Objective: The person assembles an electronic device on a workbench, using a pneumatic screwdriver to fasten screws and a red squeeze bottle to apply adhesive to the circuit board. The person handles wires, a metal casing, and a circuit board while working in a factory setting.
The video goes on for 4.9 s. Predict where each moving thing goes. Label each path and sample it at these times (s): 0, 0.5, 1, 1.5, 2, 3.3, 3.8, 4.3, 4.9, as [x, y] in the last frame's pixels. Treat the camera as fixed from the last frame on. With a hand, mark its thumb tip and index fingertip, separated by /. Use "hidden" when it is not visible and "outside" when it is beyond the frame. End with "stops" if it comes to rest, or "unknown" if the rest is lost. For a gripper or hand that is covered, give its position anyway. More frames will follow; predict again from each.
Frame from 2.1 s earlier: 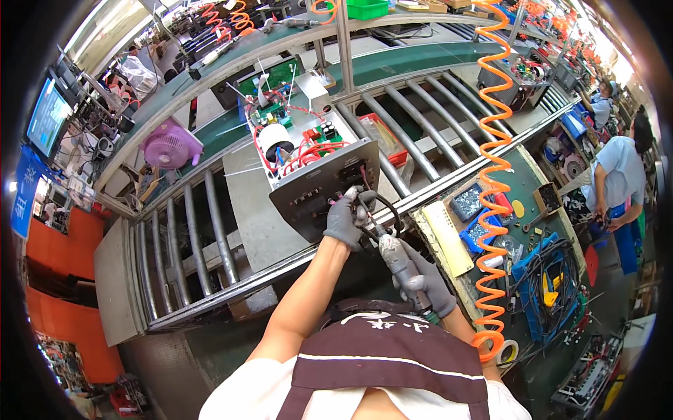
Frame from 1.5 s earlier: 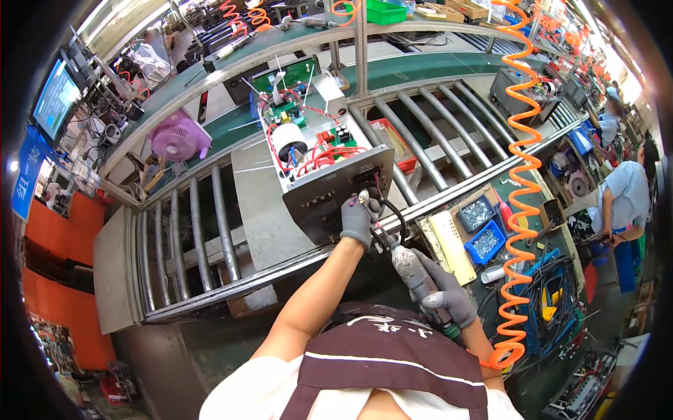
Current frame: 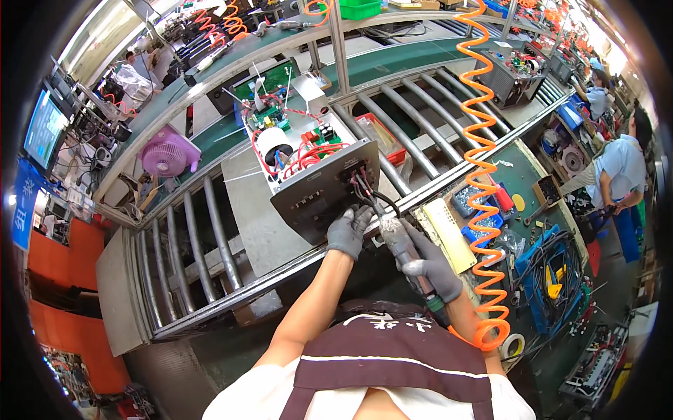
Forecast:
grey pneumatic screwdriver: [406, 255] [412, 278] [404, 274] [416, 269] [420, 267] [401, 255] [398, 257] [396, 251] hidden
left hand: [350, 210]/[357, 207] [345, 204]/[354, 200] [349, 201]/[355, 200] [349, 196]/[362, 190] [356, 183]/[356, 197] [357, 186]/[358, 205] [356, 186]/[363, 202] [350, 185]/[360, 193] [372, 186]/[352, 196]
right hand: [411, 271]/[401, 226] [422, 300]/[407, 254] [405, 306]/[404, 251] [427, 290]/[409, 241] [430, 290]/[414, 239] [411, 271]/[396, 228] [405, 275]/[394, 230] [399, 261]/[385, 227] [538, 295]/[537, 275]

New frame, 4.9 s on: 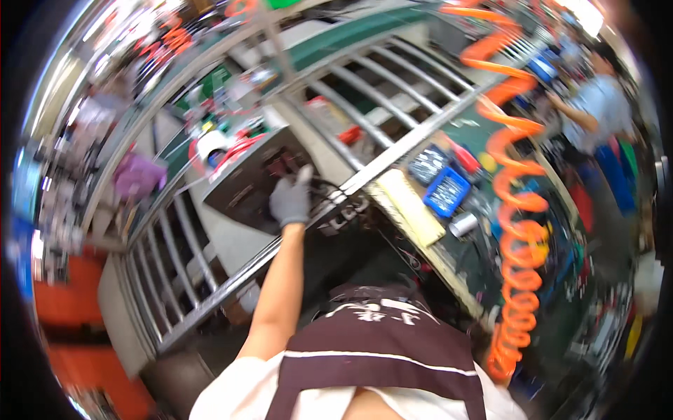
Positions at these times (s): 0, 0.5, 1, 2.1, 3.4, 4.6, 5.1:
open metal device chassis with circuit boards: [242, 155] [242, 155] [242, 155] [249, 153] [232, 169] stops
black power cable: [334, 191] [304, 165] stops
dark-handled wire cutters: hidden hidden hidden hidden [469, 248] [299, 189] [293, 181]
left hand: [306, 169]/[293, 182] [312, 188]/[314, 203] [275, 335]/[279, 335] [210, 140]/[211, 131] [198, 254]/[198, 253] [270, 173]/[286, 173] [280, 172]/[288, 169]
right hand: [513, 263]/[511, 239] [550, 245]/[561, 248] [566, 184]/[568, 174] [288, 211]/[273, 186] [453, 258]/[480, 248] [298, 203]/[299, 174] [290, 193]/[290, 173]

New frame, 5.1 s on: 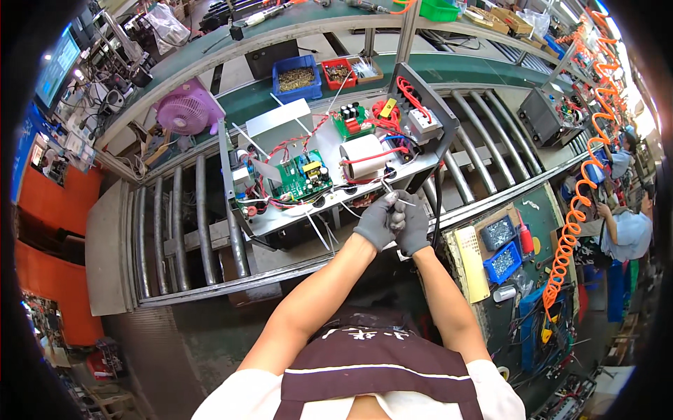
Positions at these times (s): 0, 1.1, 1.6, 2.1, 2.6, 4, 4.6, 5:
dark-handled wire cutters: [397, 206] [359, 203] [341, 222] [334, 220] [353, 241] [312, 225] [303, 214] [306, 213]
bunch of white cable tie offcuts: [389, 190] [342, 205] [305, 231] [307, 224] [325, 231] [270, 241] [266, 217] [267, 225]
left hand: [392, 193]/[403, 194] [345, 200]/[352, 200] [309, 229]/[324, 233] [315, 231]/[320, 234] [327, 233]/[330, 241] [277, 234]/[284, 260] [263, 200]/[279, 212] [269, 206]/[291, 218]
right hand: [390, 217]/[396, 196] [368, 219]/[367, 199] [345, 235]/[348, 210] [343, 231]/[340, 208] [358, 252]/[359, 229] [320, 237]/[322, 212] [313, 223]/[311, 204] [314, 227]/[313, 203]

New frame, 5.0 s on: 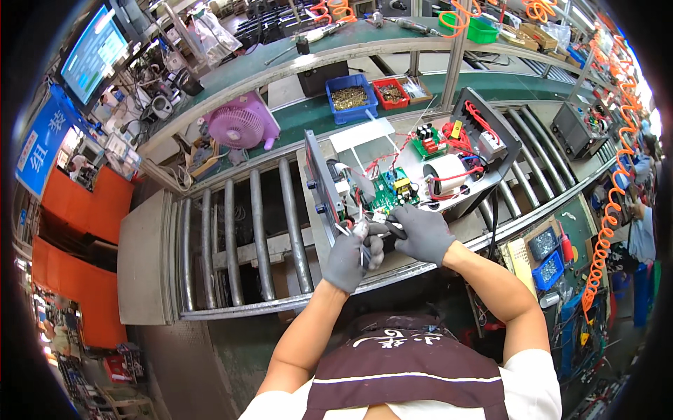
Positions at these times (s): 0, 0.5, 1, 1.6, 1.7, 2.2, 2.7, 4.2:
dark-handled wire cutters: [393, 228] [385, 188] [417, 169] [419, 159] [427, 153] [423, 142] [441, 125] [401, 138]
bunch of white cable tie offcuts: [361, 239] [362, 151] [377, 123] [400, 113] [405, 105] [419, 112] [361, 59] [367, 244]
left hand: [363, 220]/[384, 233] [355, 161]/[352, 146] [375, 131]/[369, 136] [400, 120]/[394, 129] [404, 112]/[403, 117] [419, 116]/[414, 121] [365, 63]/[373, 76] [363, 235]/[349, 232]
right hand: [400, 241]/[399, 218] [394, 201]/[398, 169] [425, 182]/[430, 162] [426, 171]/[431, 161] [434, 166]/[440, 156] [429, 156]/[434, 151] [443, 113]/[441, 119] [419, 135]/[380, 132]

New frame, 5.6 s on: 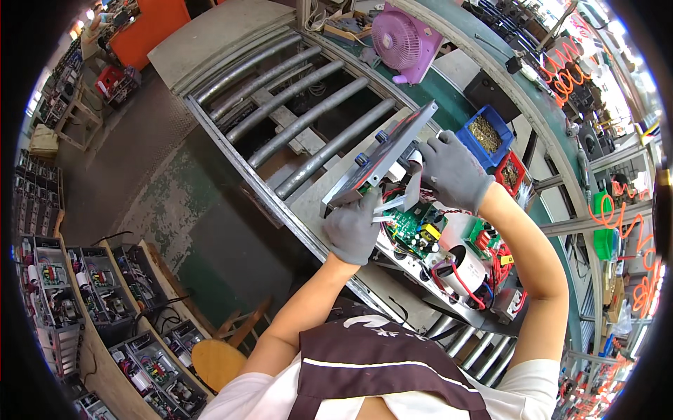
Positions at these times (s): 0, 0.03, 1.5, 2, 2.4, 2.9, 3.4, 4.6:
open metal device chassis with circuit boards: [433, 236] [433, 236] [433, 236] [433, 236] [433, 236] [455, 241] [442, 240] [456, 249]
dark-handled wire cutters: [417, 171] [417, 170] hidden [444, 398] [372, 400] hidden hidden hidden
bunch of white cable tie offcuts: [386, 210] [386, 209] [254, 217] hidden hidden hidden hidden hidden
red squeeze bottle: [435, 412] [435, 412] [435, 412] [435, 412] [435, 412] [435, 412] [440, 411] [432, 385]
left hand: [374, 202]/[376, 191] [374, 202]/[375, 191] [254, 214]/[262, 210] [278, 178]/[276, 165] [281, 141]/[282, 142] [405, 159]/[423, 144] [425, 182]/[428, 163] [456, 207]/[469, 195]
right hand: [437, 177]/[431, 173] [436, 177]/[431, 173] [538, 309]/[564, 286] [434, 393]/[466, 387] [366, 399]/[375, 403] [426, 418]/outside [438, 412]/[441, 413] [434, 407]/[438, 377]

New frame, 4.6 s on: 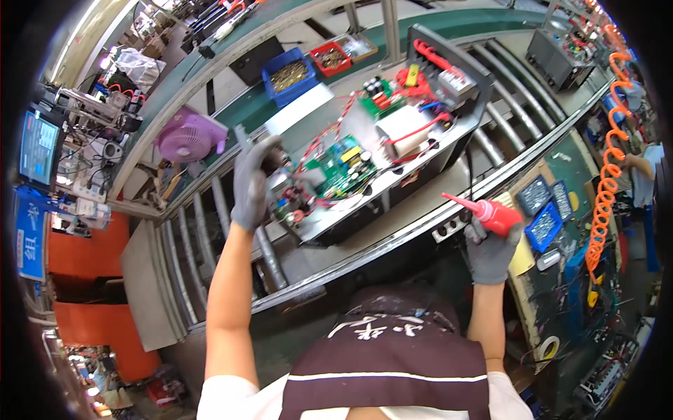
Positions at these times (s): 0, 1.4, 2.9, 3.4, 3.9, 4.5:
open metal device chassis with circuit boards: [368, 142] [357, 146] [326, 140] [330, 136] [332, 137] [334, 139]
red squeeze bottle: [494, 216] [350, 213] [351, 234] [345, 233] [345, 233] [388, 246]
left hand: [265, 173]/[275, 145] [263, 151]/[279, 142] [247, 134]/[260, 122] [254, 139]/[267, 125] [244, 132]/[266, 122] [245, 132]/[270, 125]
right hand: [523, 222]/[491, 204] [338, 222]/[365, 197] [360, 243]/[370, 229] [351, 246]/[365, 231] [351, 242]/[364, 231] [402, 252]/[388, 239]

